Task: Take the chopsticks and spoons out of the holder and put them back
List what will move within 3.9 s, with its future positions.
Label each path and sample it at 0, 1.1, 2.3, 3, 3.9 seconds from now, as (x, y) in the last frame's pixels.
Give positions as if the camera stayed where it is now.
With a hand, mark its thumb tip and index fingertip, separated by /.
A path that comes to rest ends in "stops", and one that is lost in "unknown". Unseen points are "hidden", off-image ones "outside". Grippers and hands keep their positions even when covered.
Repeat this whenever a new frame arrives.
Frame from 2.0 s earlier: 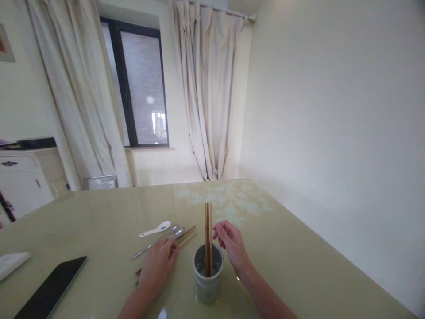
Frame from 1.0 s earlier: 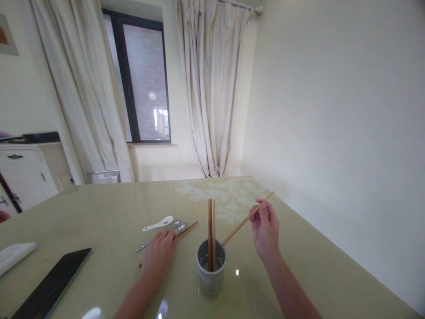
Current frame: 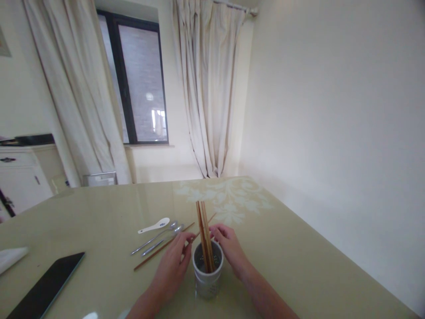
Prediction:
wooden chopstick: (197, 235) (221, 231) (214, 235) stops
wooden chopstick: (164, 246) (164, 246) (171, 242) (201, 239) (224, 227)
left hand: (192, 244)/(196, 240) (194, 244)/(201, 243) (167, 244)/(170, 245) (196, 244)/(200, 245) (161, 239)/(165, 241)
right hand: (210, 225)/(208, 233) (225, 215)/(218, 212) (216, 223)/(217, 238) (211, 225)/(209, 231) (227, 215)/(222, 217)

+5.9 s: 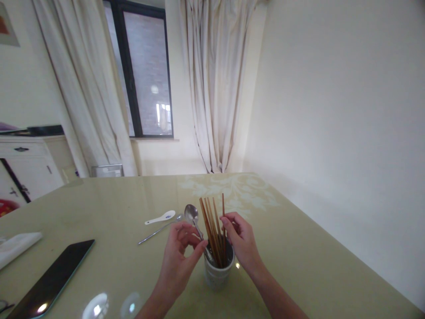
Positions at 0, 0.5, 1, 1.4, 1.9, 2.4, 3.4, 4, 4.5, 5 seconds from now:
wooden chopstick: (224, 228) (223, 228) (223, 226) (221, 227) (227, 226) (228, 229) (224, 229) (229, 235) hidden hidden
metal spoon: (199, 231) (203, 231) (203, 244) (206, 245) (209, 243) stops
metal spoon: (161, 229) (161, 229) (161, 229) (161, 229) (161, 229) (168, 233) (182, 220) (225, 241) (231, 231) (233, 237)
left hand: (204, 238)/(190, 228) (207, 242)/(191, 217) (206, 241)/(202, 221) (206, 238)/(207, 230) (168, 233)/(174, 228) (164, 234)/(167, 237) (182, 225)/(184, 222) (206, 261)/(216, 245) (208, 258)/(217, 246) (169, 226)/(169, 216)
right hand: (222, 217)/(220, 222) (221, 218)/(219, 221) (222, 217)/(217, 214) (217, 224)/(213, 224) (216, 226)/(216, 231) (227, 216)/(217, 218) (221, 219)/(215, 218) (232, 235)/(227, 223) (247, 213)/(241, 214) (238, 215)/(234, 215)

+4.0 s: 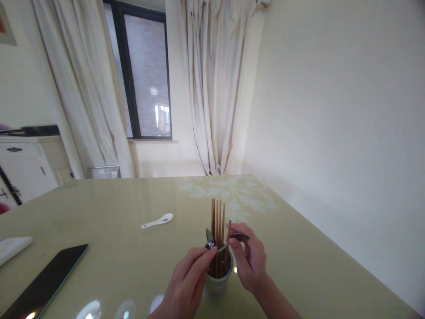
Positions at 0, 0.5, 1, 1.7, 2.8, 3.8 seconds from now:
gray utensil holder: (218, 277) (218, 277) (218, 277) (218, 277) (218, 277) (205, 254)
metal spoon: (211, 243) (211, 243) (211, 243) (211, 243) (211, 243) (199, 228)
metal spoon: (225, 246) (231, 236) (232, 242) (223, 246) (229, 226) (213, 220)
white ceramic spoon: (161, 221) (161, 221) (161, 221) (158, 224) (223, 243) (206, 243)
left hand: (204, 267)/(215, 250) (206, 263)/(216, 251) (166, 229)/(167, 220) (153, 232)/(155, 233) (201, 268)/(211, 261) (213, 261)/(208, 234)
right hand: (231, 239)/(226, 227) (246, 216)/(240, 218) (237, 218)/(233, 219) (224, 224)/(221, 233) (237, 230)/(229, 222) (209, 245)/(219, 221)

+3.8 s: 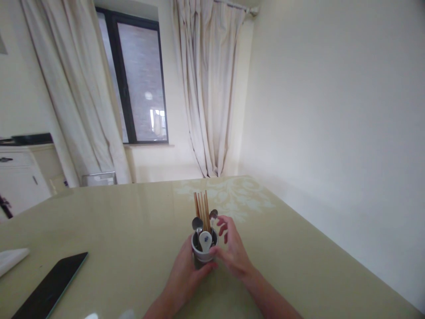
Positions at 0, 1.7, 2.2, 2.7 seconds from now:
gray utensil holder: (205, 254) (260, 219) stops
metal spoon: (199, 229) (258, 202) stops
metal spoon: (212, 222) (272, 204) stops
white ceramic spoon: (206, 244) (263, 211) stops
right hand: (209, 246)/(218, 222) (180, 308)/(181, 269) (182, 308)/(181, 267) (186, 295)/(184, 261)

